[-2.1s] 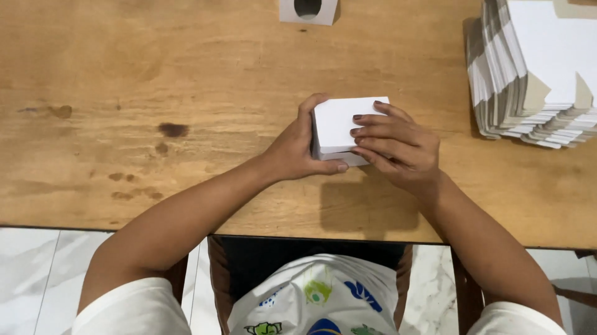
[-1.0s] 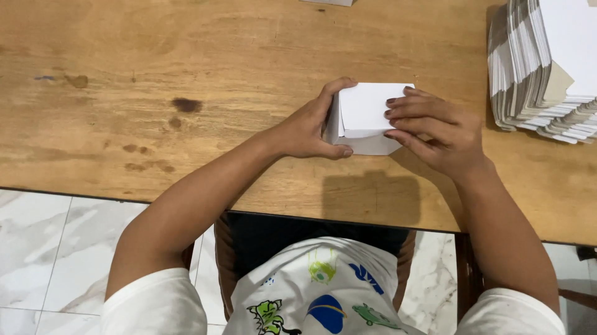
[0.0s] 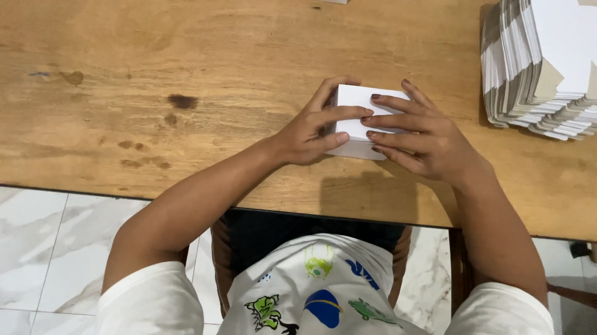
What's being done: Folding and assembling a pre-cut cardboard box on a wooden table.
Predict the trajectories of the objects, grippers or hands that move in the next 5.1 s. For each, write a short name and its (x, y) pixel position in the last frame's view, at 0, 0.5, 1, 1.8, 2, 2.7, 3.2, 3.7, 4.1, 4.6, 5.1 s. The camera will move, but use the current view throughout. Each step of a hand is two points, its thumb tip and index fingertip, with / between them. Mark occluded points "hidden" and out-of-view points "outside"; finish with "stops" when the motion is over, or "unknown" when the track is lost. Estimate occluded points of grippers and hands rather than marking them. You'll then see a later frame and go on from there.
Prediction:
white cardboard box with oval window: (368, 119) (362, 114) (362, 99) (379, 63) (397, 21) outside outside stops
white cardboard box blank with oval window: (566, 45) (566, 45) (566, 45) (566, 45) (566, 45) (566, 45) (566, 45) (566, 45) (587, 47) outside (482, 14)
left hand: (345, 134)/(369, 111) (341, 127)/(348, 102) (344, 114)/(347, 104) (347, 89)/(359, 63) (361, 55)/(373, 8) (357, 64)/(354, 62) (366, 58)/(367, 52) (513, 100)/(537, 60) (525, 94)/(541, 36) (540, 84)/(537, 46) (429, 13)/outside
right hand: (377, 147)/(369, 138) (386, 121)/(380, 118) (403, 114)/(393, 95) (397, 80)/(399, 59) (415, 33)/(422, 9) outside (373, 12)/outside (536, 68)/(567, 48) (552, 54)/(546, 72) outside (543, 57)/(571, 30)

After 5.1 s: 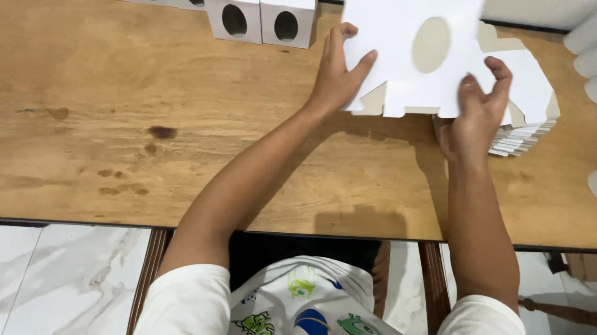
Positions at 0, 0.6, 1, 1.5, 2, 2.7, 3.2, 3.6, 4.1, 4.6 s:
white cardboard box blank with oval window: (412, 54) (337, 168) (354, 112) (356, 108) (352, 124) (358, 149) (354, 121) (351, 120) (352, 121) (356, 122)
left hand: (369, 54)/(361, 40) (307, 105)/(328, 97) (322, 137)/(320, 78) (325, 122)/(308, 79) (313, 152)/(313, 116) (304, 162)/(342, 147) (335, 148)/(345, 136) (331, 140)/(342, 145) (332, 138)/(328, 149) (333, 133)/(336, 147)
right hand: (463, 86)/(478, 65) (333, 183)/(323, 124) (349, 122)/(378, 77) (354, 115)/(378, 79) (360, 123)/(370, 83) (360, 149)/(355, 110) (358, 136)/(361, 107) (365, 113)/(366, 118) (359, 119)/(359, 121) (351, 121)/(352, 128)

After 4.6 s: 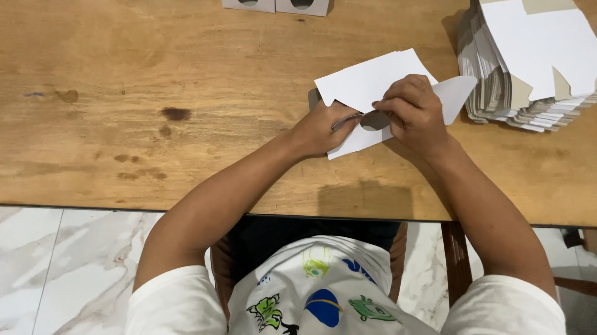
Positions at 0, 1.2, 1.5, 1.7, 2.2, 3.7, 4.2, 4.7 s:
white cardboard box blank with oval window: (382, 100) (393, 80) (396, 85) (384, 91) (362, 88) (376, 70) (376, 84) (381, 80)
left hand: (361, 113)/(363, 128) (347, 103)/(368, 91) (356, 118)/(373, 99) (358, 142)/(367, 121) (364, 128)/(354, 140) (353, 110)/(359, 107) (358, 121)/(364, 113) (364, 117)/(375, 108)
right hand: (378, 99)/(379, 107) (391, 102)/(429, 62) (421, 97)/(479, 38) (426, 96)/(421, 70) (392, 101)/(393, 99) (390, 94)/(401, 79) (398, 90)/(397, 93) (388, 92)/(393, 101)

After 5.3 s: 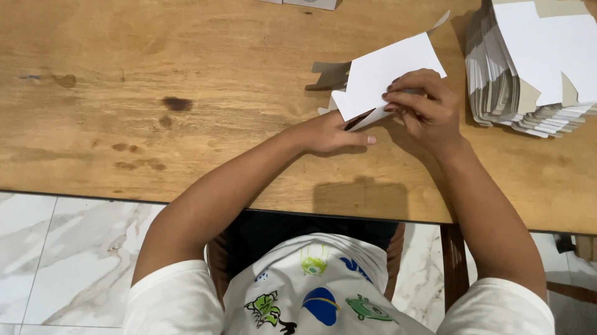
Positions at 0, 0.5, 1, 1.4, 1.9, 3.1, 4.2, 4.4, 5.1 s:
white cardboard box blank with oval window: (387, 76) (387, 78) (386, 73) (387, 80) (388, 77) (378, 70) (407, 78) (410, 82) (424, 98)
left hand: (375, 141)/(390, 108) (364, 132)/(382, 101) (362, 129)/(381, 98) (363, 122)/(386, 111) (370, 131)/(380, 111) (364, 124)/(379, 115) (380, 123)/(389, 118) (378, 118)/(378, 123) (368, 95)/(364, 95)
right hand: (385, 101)/(384, 100) (388, 96)/(383, 107) (376, 97)/(377, 99) (387, 96)/(387, 104) (418, 82)/(407, 87) (391, 100)/(391, 93) (405, 104)/(448, 34) (417, 93)/(468, 3) (466, 78)/(483, 35)

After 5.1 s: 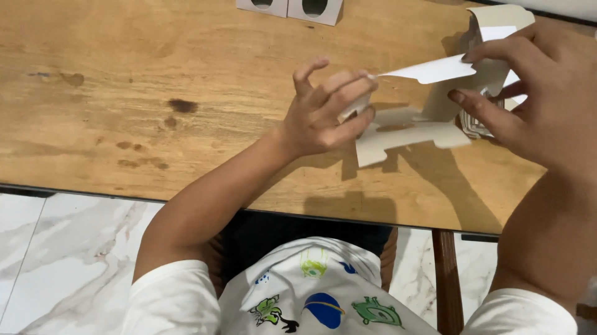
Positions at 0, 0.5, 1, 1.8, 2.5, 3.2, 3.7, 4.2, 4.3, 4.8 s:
white cardboard box blank with oval window: (420, 107) (388, 94) (382, 110) (388, 96) (391, 87) (397, 88) (403, 89) (391, 77) (391, 74) (390, 71)
left hand: (369, 103)/(365, 103) (342, 106)/(340, 101) (355, 91)/(362, 67) (384, 120)/(371, 80) (385, 130)/(356, 118) (376, 162)/(356, 114) (364, 106)/(370, 76) (375, 140)/(344, 111) (373, 140)/(343, 111) (368, 135)/(357, 92)
right hand: (458, 90)/(472, 53) (455, 86)/(444, 86) (434, 147)/(409, 115) (395, 113)/(387, 108) (390, 112)/(386, 117) (379, 130)/(382, 127) (363, 138)/(371, 126) (406, 102)/(406, 101) (415, 93)/(406, 101) (397, 99)/(395, 97)

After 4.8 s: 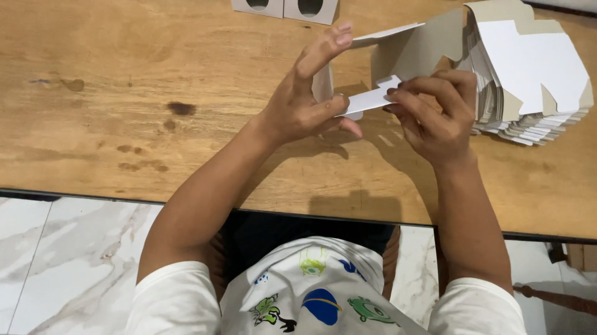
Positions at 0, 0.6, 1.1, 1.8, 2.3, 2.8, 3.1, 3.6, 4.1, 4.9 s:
white cardboard box blank with oval window: (384, 69) (386, 52) (364, 47) (363, 66) (356, 63) (356, 53) (356, 53) (375, 62) stops
left hand: (364, 134)/(352, 91) (363, 90)/(364, 74) (345, 74)/(335, 71) (364, 143)/(351, 81) (362, 102)/(346, 86) (369, 97)/(349, 90) (369, 105)/(353, 95) (371, 116)/(363, 95) (378, 124)/(370, 101) (373, 117)/(372, 97)
right hand: (392, 97)/(390, 95) (377, 95)/(371, 94) (368, 159)/(370, 145) (422, 68)/(408, 66) (411, 96)/(413, 84) (366, 104)/(371, 83) (370, 104)/(372, 81) (391, 106)/(393, 104) (395, 107)/(391, 119) (430, 92)/(409, 101)

